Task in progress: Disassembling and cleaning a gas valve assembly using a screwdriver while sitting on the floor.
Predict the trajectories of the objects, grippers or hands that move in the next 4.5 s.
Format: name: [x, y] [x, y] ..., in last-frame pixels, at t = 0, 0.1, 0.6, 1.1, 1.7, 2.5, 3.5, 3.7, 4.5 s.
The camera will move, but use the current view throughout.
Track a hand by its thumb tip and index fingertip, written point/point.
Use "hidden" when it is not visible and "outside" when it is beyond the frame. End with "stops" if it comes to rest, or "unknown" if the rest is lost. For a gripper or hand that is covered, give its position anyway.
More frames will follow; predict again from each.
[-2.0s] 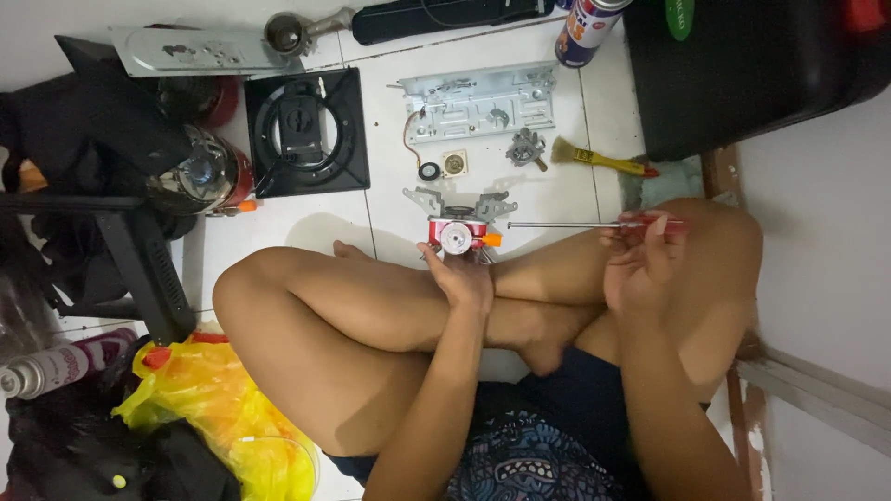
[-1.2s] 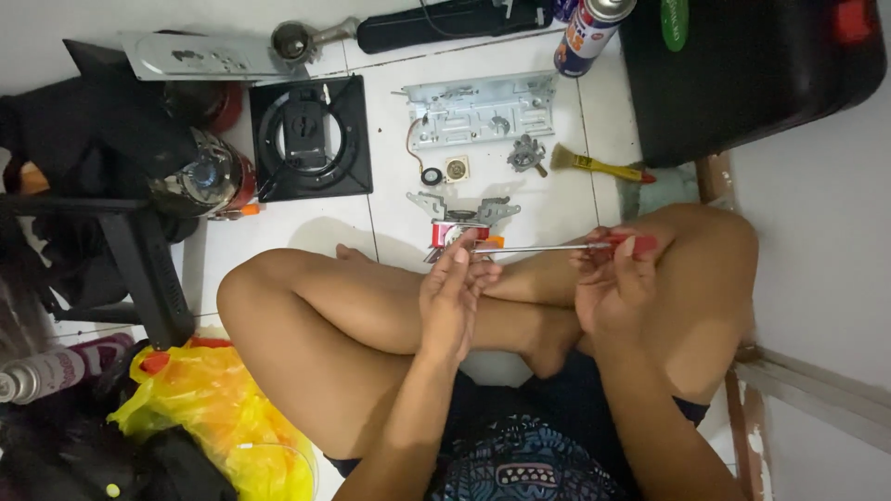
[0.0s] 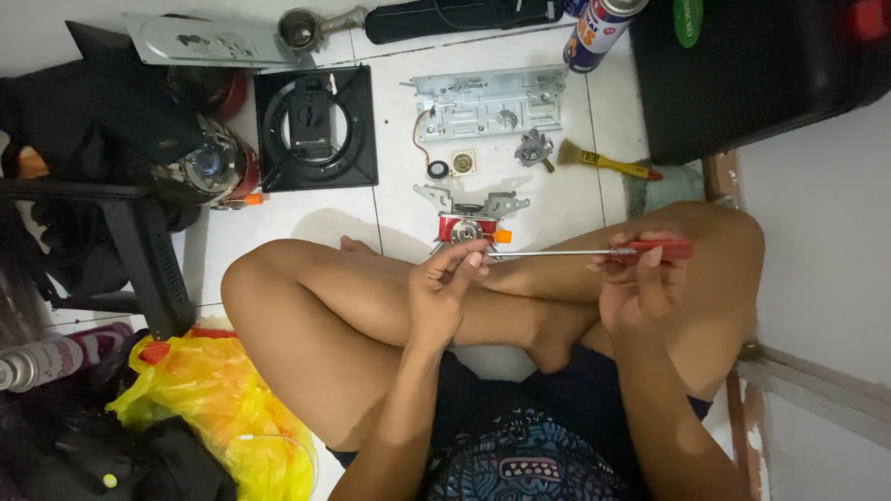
red-handled screwdriver: [594, 252] [596, 251] [586, 246] [591, 233] [581, 238] [551, 253] [531, 248] stops
left hand: [478, 255]/[484, 242] [479, 256]/[486, 242] [477, 246]/[493, 238] [466, 259]/[471, 202] [467, 250]/[481, 209] stops
right hand: [659, 249]/[651, 234] [660, 248]/[651, 233] [638, 242]/[638, 234] [650, 234]/[641, 229] [634, 236]/[638, 230] [557, 265]/[588, 251] [535, 266]/[551, 241] [536, 265]/[555, 242] [532, 267]/[546, 240]

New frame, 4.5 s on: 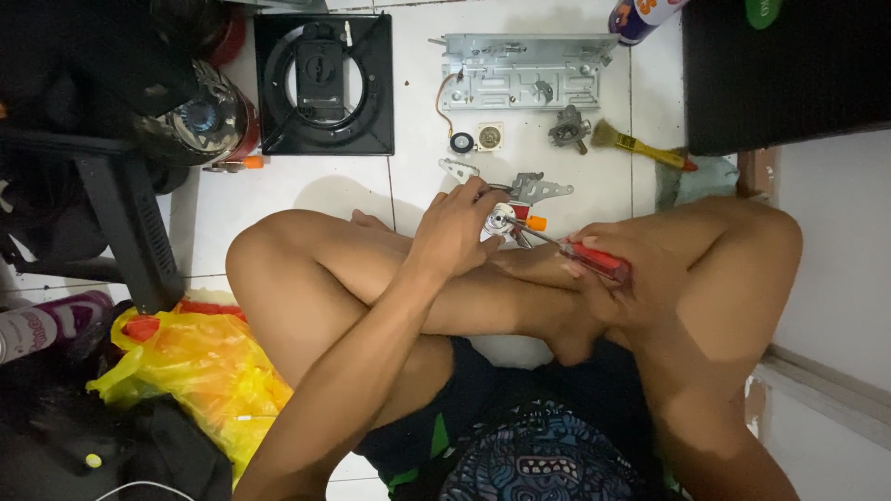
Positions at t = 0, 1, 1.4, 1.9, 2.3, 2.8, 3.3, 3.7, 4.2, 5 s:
red-handled screwdriver: [567, 248] [566, 247] [568, 246] [558, 245] [555, 237] [550, 237] [550, 242] [549, 245] [542, 242] [530, 236]
right hand: [572, 267]/[593, 240] [571, 271]/[592, 243] [571, 263]/[592, 241] [555, 259]/[573, 239] [563, 253]/[565, 216] [583, 266]/[563, 222] [560, 268]/[557, 232] [547, 261]/[554, 230] [548, 254]/[544, 224] [541, 257]/[534, 242]

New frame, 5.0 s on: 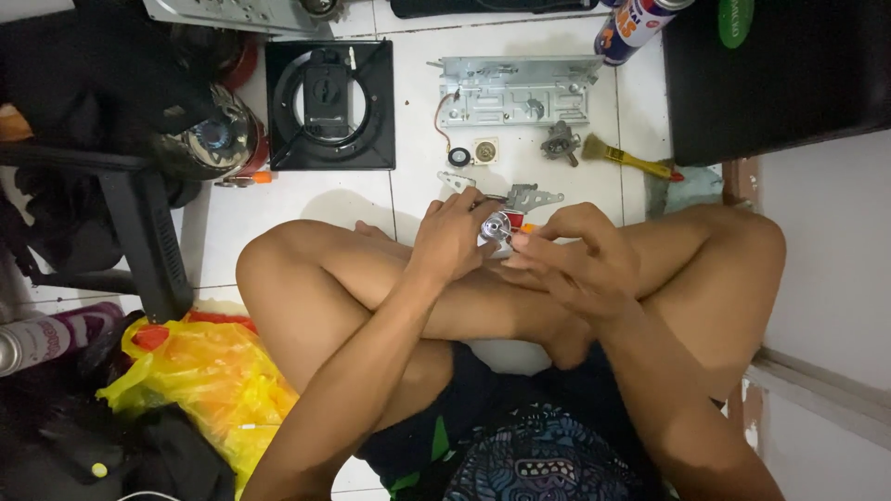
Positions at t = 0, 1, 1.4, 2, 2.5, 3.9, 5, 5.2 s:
red-handled screwdriver: [519, 239] [520, 242] [520, 242] [517, 242] [517, 242] [521, 247] [575, 203] [571, 200]
left hand: [493, 246]/[497, 207] [492, 245]/[497, 211] [493, 246]/[498, 210] [490, 244]/[496, 209] [492, 245]/[496, 210] [491, 245]/[496, 209] [470, 238]/[482, 199] [470, 234]/[484, 199]
right hand: [530, 259]/[523, 244] [533, 259]/[515, 242] [529, 257]/[522, 246] [533, 257]/[519, 235] [522, 253]/[519, 233] [523, 254]/[516, 230] [608, 188]/[620, 182] [602, 188]/[613, 185]

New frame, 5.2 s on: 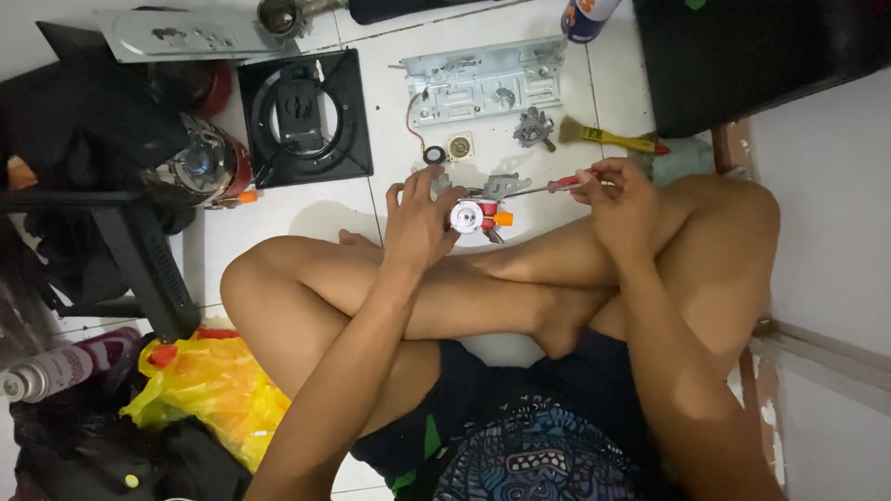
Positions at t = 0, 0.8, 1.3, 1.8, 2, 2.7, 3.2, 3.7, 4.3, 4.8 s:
red-handled screwdriver: [551, 186] [576, 188] [575, 180] [634, 179] [608, 213] [546, 233] [552, 221] [547, 218] [545, 219] [531, 223]
red and silver gas valve assembly: [469, 212] [454, 197] [458, 208] [456, 219] stops
left hand: [452, 230]/[461, 194] [444, 216]/[442, 188] [449, 227]/[449, 199] [434, 235]/[446, 188] [426, 213]/[428, 192] [440, 222]/[447, 214] [435, 218]/[444, 207] [428, 209]/[438, 201] [427, 207]/[437, 199] [422, 201]/[430, 194]
right hand: [581, 171]/[594, 167] [610, 168]/[623, 166] [614, 166]/[625, 162] [707, 183]/[719, 171] [692, 215]/[714, 208] [611, 242]/[636, 232] [628, 225]/[647, 214] [627, 218]/[640, 212] [627, 219]/[637, 216] [616, 224]/[607, 231]

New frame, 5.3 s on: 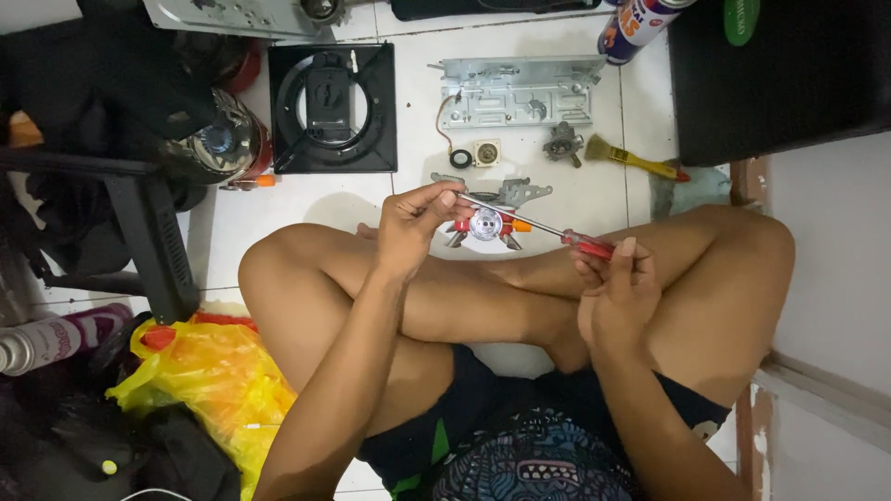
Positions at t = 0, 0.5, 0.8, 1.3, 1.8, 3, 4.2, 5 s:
red-handled screwdriver: [550, 231] [544, 234] [546, 231] [571, 231] [580, 233] [591, 224] [584, 238] [582, 240]
left hand: [451, 194]/[461, 187] [450, 194]/[460, 186] [451, 192]/[460, 184] [468, 205]/[479, 197] [475, 215]/[490, 207] [463, 230]/[471, 194] [487, 244]/[499, 198] [497, 249]/[506, 210]
right hand: [633, 242]/[624, 244] [622, 245]/[607, 254] [621, 246]/[619, 251] [626, 245]/[641, 235] [623, 239]/[630, 228] [639, 232]/[641, 225] [612, 241]/[631, 231] [600, 242]/[625, 234]

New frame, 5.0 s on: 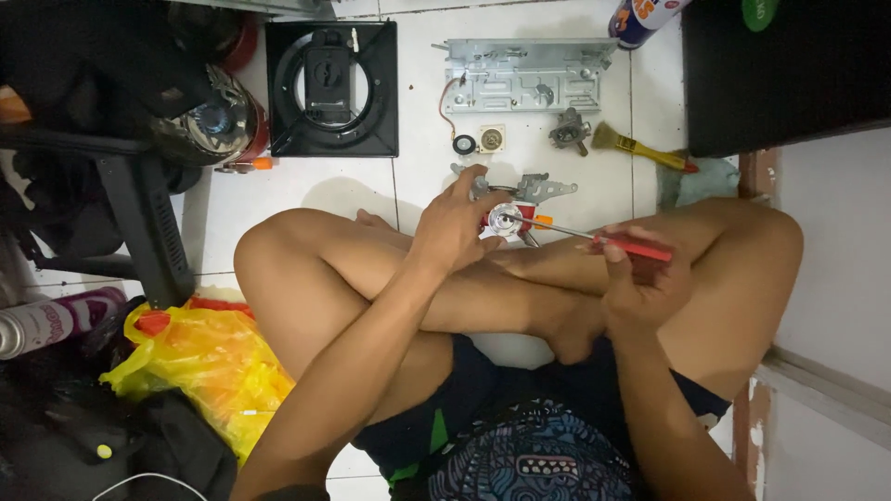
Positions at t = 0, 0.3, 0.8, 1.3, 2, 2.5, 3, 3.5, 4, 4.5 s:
red-handled screwdriver: [588, 237] [578, 240] [570, 240] [570, 241] [568, 244] [559, 239] [534, 238] [533, 238] [533, 229] [537, 231]
right hand: [607, 239]/[633, 231] [587, 252]/[617, 233] [570, 250]/[604, 233] [562, 251]/[594, 232] [562, 252]/[589, 232] [551, 256]/[572, 227] [540, 249]/[532, 225] [541, 253]/[527, 218] [543, 238]/[530, 205] [556, 235]/[537, 206]

